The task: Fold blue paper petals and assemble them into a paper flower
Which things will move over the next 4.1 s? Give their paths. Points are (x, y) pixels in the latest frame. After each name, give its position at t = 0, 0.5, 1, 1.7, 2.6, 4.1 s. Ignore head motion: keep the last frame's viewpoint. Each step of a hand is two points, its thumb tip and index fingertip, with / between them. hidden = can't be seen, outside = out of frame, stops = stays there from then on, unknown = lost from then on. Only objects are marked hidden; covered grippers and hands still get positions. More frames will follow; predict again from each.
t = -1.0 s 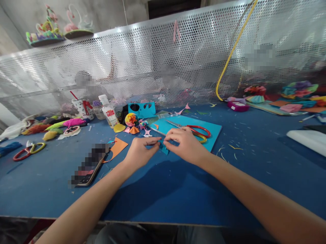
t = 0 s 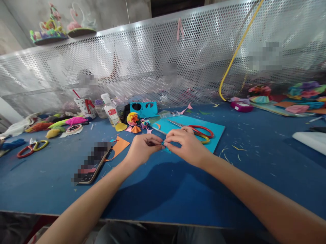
blue folded paper petal: (165, 146) (165, 144) (165, 147) (164, 145) (164, 134) (164, 137)
left hand: (164, 146)/(163, 143) (162, 142)/(163, 139) (158, 143)/(163, 136) (165, 147)/(164, 143) (162, 139)/(158, 139) (159, 138)/(166, 135)
right hand: (167, 143)/(166, 148) (169, 142)/(169, 144) (168, 143)/(169, 146) (167, 144)/(166, 148) (171, 132)/(164, 126) (167, 139)/(164, 128)

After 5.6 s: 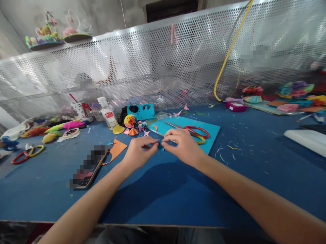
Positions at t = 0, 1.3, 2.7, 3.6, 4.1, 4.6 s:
blue folded paper petal: (160, 145) (157, 145) (160, 143) (159, 142) (159, 143) (160, 138)
left hand: (157, 144)/(161, 144) (159, 152)/(157, 153) (155, 144)/(159, 138) (158, 147)/(157, 147) (160, 150)/(157, 150) (156, 146)/(158, 144)
right hand: (163, 142)/(163, 148) (161, 147)/(160, 151) (164, 141)/(163, 143) (162, 146)/(161, 147) (162, 136)/(160, 136) (161, 137)/(157, 136)

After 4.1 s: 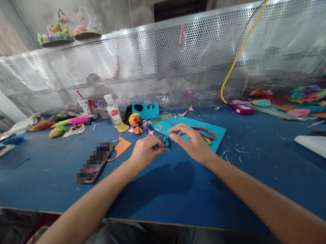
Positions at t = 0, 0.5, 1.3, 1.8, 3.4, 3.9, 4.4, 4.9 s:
left hand: (168, 149)/(164, 148) (164, 144)/(166, 142) (161, 141)/(163, 140) (162, 144)/(165, 143) (170, 149)/(166, 146) unknown
right hand: (171, 135)/(168, 134) (171, 136)/(165, 134) (171, 137)/(169, 130) (171, 141)/(167, 139) (169, 141)/(166, 143) (169, 138)/(169, 142) (167, 141)/(166, 143) (169, 137)/(168, 140)

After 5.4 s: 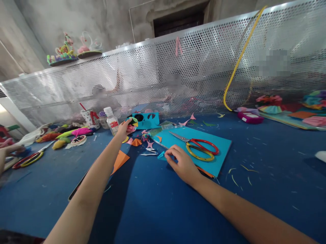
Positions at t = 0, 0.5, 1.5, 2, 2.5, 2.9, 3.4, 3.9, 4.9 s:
blue folded paper petal: (161, 155) (171, 156) (155, 164) (150, 161) (152, 164) (153, 164) (155, 166) (151, 162) (140, 162)
multicolored paper flower: (131, 125) (155, 165) (152, 163) (149, 161) (152, 163) (154, 170) (154, 171) (153, 170) (144, 170)
orange folded paper petal: (137, 142) (137, 142) (137, 142) (137, 142) (137, 142) (137, 142) (137, 142) (137, 142) (129, 141)
left hand: (132, 119)/(134, 118) (143, 150)/(155, 152) (145, 155)/(152, 155) (141, 151)/(152, 153) (146, 155)/(154, 155) (150, 155)/(155, 159) (152, 161)/(155, 156) (156, 169)/(156, 155) (139, 159)/(142, 156)
right hand: (167, 154)/(166, 158) (172, 154)/(173, 157) (157, 171)/(153, 169) (161, 170)/(155, 165) (160, 172)/(153, 169) (160, 169)/(156, 167) (160, 168)/(158, 166) (161, 170)/(150, 167) (122, 142)/(121, 140)

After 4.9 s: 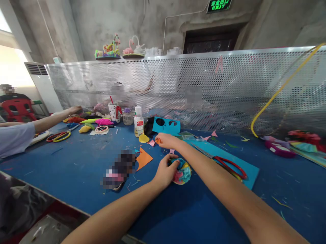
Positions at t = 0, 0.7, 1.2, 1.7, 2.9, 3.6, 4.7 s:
blue folded paper petal: (178, 163) (182, 167) hidden hidden (188, 171) (193, 173) hidden
multicolored paper flower: (181, 172) (185, 175) (185, 178) (185, 178) (188, 178) (193, 180) (189, 178)
orange folded paper petal: (158, 140) (192, 172) (188, 176) (187, 178) (188, 181) (193, 186) (190, 181)
left hand: (179, 160)/(180, 158) (183, 163)/(179, 162) (183, 161)/(179, 164) (182, 160)/(178, 165) (185, 161)/(184, 164) (189, 163)/(189, 164) (189, 162)/(186, 162)
right hand: (156, 141)/(154, 138) (197, 164)/(191, 164) (193, 169)/(191, 170) (189, 185)/(188, 177) (193, 179)/(201, 179) (200, 191)/(200, 187) (198, 182)/(189, 177)

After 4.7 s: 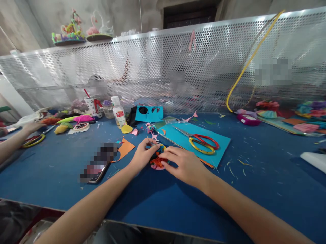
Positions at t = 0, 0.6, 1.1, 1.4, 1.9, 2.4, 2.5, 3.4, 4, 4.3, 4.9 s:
blue folded paper petal: hidden hidden (162, 150) (158, 148) (158, 148) (156, 146) stops
multicolored paper flower: (158, 159) (158, 159) (162, 156) (159, 154) (161, 155) (160, 151) stops
orange folded paper petal: (157, 162) (158, 164) (159, 160) (156, 157) stops
left hand: (159, 145)/(157, 145) (160, 145)/(160, 147) (159, 144)/(161, 144) (155, 140)/(159, 142) (155, 142)/(160, 142) (151, 140)/(158, 137) (150, 140)/(158, 137) (148, 140)/(157, 137) (148, 139)/(156, 137) (149, 141)/(157, 137) (149, 140)/(155, 135)
right hand: (164, 161)/(158, 158) (164, 161)/(157, 162) (168, 148)/(165, 144) (166, 154)/(162, 145) (166, 151)/(161, 143) (169, 145)/(164, 138) (170, 145)/(164, 136) (170, 148)/(165, 136) (170, 149)/(165, 136) stops

